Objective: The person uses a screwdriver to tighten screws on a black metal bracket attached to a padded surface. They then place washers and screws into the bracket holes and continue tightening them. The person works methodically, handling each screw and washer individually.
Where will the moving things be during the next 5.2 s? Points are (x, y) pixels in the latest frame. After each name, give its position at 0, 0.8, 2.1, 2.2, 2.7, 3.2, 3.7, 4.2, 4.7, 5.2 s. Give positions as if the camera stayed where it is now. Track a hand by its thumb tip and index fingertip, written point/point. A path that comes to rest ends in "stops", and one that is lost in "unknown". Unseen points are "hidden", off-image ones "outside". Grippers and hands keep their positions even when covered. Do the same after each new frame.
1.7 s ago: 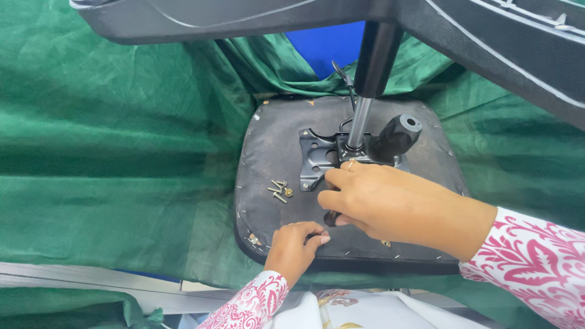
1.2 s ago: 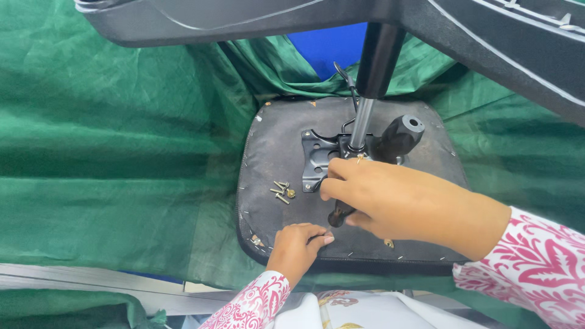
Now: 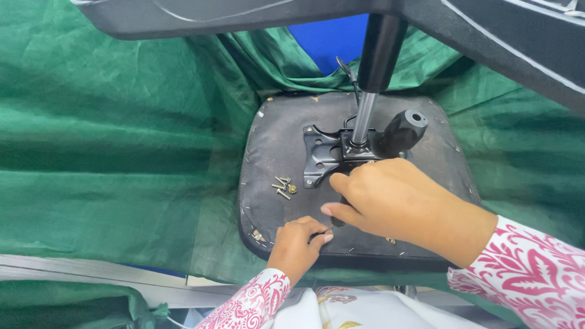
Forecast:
black-handled screwdriver: (339, 219) (342, 206) (342, 218) (341, 218) (343, 218) (347, 214) (338, 213) (352, 214) (382, 205) (413, 204)
left hand: (328, 236)/(328, 232) (330, 233)/(327, 232) (326, 237)/(325, 233) (326, 238)/(326, 235) (330, 237)/(326, 235) (329, 238)/(327, 234) (330, 239)/(329, 233) (325, 240)/(328, 234) (332, 237)/(322, 236) (317, 241)/(327, 234)
right hand: (337, 213)/(361, 199) (346, 221)/(332, 196) (353, 235)/(331, 205) (356, 233)/(338, 210) (338, 212)/(368, 203) (341, 200)/(367, 197) (339, 227)/(338, 202) (341, 235)/(335, 194) (395, 195)/(405, 193) (449, 202)/(440, 209)

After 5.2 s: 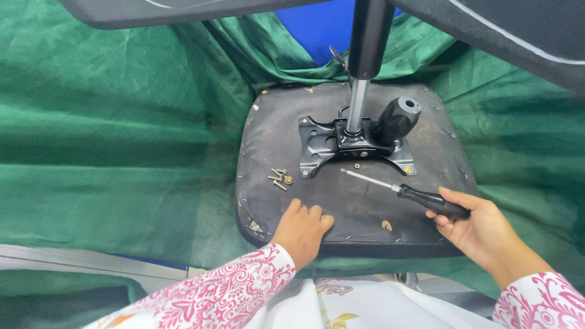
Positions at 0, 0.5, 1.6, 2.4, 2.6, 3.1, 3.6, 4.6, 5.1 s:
black-handled screwdriver: (409, 193) (403, 198) (384, 206) (352, 212) (354, 207) (349, 202) (343, 200) (332, 207) (328, 205)
left hand: (314, 231)/(324, 224) (316, 233)/(318, 230) (328, 226)/(318, 221) (321, 232)/(318, 225) (321, 232)/(319, 224) (321, 233)/(319, 222) (320, 234)/(320, 222) (326, 225)/(322, 220) (325, 224)/(324, 218)
right hand: (446, 190)/(438, 197) (433, 201)/(424, 209) (419, 203)/(411, 203) (343, 216)/(351, 201) (345, 211)/(353, 196) (342, 208)/(350, 192) (334, 205)/(342, 193) (329, 189)/(348, 189) (338, 215)/(347, 201)

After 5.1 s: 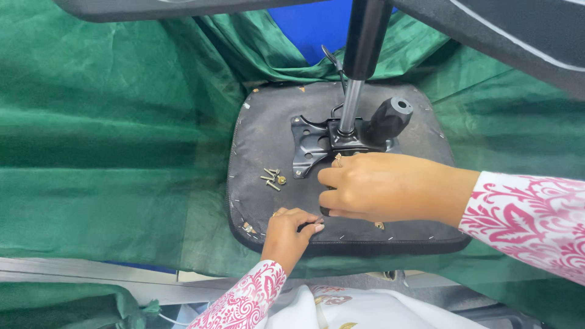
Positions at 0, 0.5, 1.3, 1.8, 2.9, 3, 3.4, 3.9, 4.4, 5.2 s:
black-handled screwdriver: (325, 209) (333, 206) (335, 210) hidden (334, 213) (336, 212) (326, 209) (338, 208) (330, 208) (334, 213)
right hand: (336, 219)/(344, 204) (330, 192)/(349, 187) (333, 196)/(354, 196) (320, 221)/(340, 203) (333, 207)/(353, 204) (340, 205)/(353, 200) (340, 220)/(335, 204) (343, 220)/(356, 197) (347, 220)/(344, 202) (354, 226)/(341, 207)

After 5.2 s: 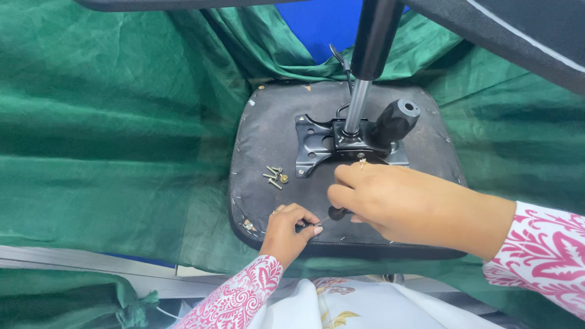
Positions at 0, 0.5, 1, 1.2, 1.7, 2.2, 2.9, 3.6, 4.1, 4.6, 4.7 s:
black-handled screwdriver: (338, 212) (336, 211) (339, 204) (341, 200) (335, 211) (336, 205) (339, 208) (340, 213) (335, 215) stops
right hand: (358, 225)/(346, 206) (339, 234)/(335, 200) (336, 208)/(355, 192) (341, 221)/(335, 183) (336, 204)/(359, 196) (345, 212)/(345, 194) (354, 223)/(349, 202) (364, 231)/(346, 213) (333, 214)/(348, 199) (357, 227)/(339, 200) (351, 227)/(341, 202)

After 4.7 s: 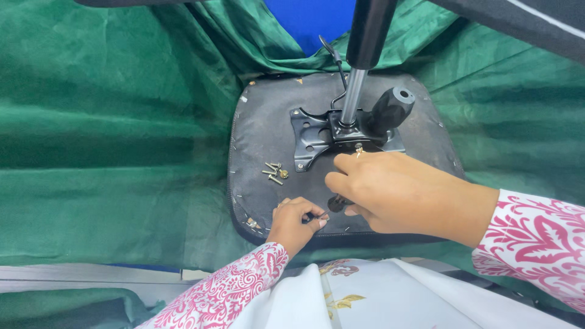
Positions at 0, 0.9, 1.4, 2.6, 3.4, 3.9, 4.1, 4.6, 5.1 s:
right hand: (355, 216)/(344, 192) (364, 208)/(349, 190) (345, 211)/(350, 193) (373, 214)/(356, 203) (359, 222)/(346, 204) (346, 215)/(363, 200) (344, 208)/(357, 193) (371, 207)/(356, 192) (369, 211)/(359, 197)

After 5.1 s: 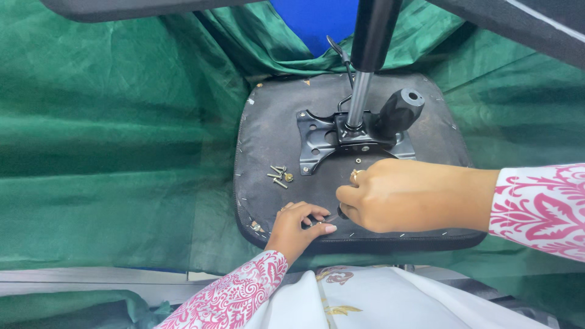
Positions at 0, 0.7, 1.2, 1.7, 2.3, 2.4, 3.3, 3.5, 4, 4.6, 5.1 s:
black-handled screwdriver: (343, 211) (357, 209) (345, 216) (345, 214) (355, 214) (352, 210) (350, 215) (359, 215) (348, 213) (348, 216) (354, 213)
left hand: (332, 232)/(326, 217) (327, 230)/(326, 216) (325, 229)/(325, 216) (319, 222)/(323, 215) stops
right hand: (373, 219)/(362, 204) (366, 228)/(362, 195) (375, 231)/(373, 221) (352, 223)/(354, 210) (381, 225)/(368, 212) (395, 223)/(363, 209) (350, 219)/(359, 208) (365, 230)/(369, 211) (385, 216)/(352, 205) (357, 220)/(365, 215) (377, 219)/(369, 211)

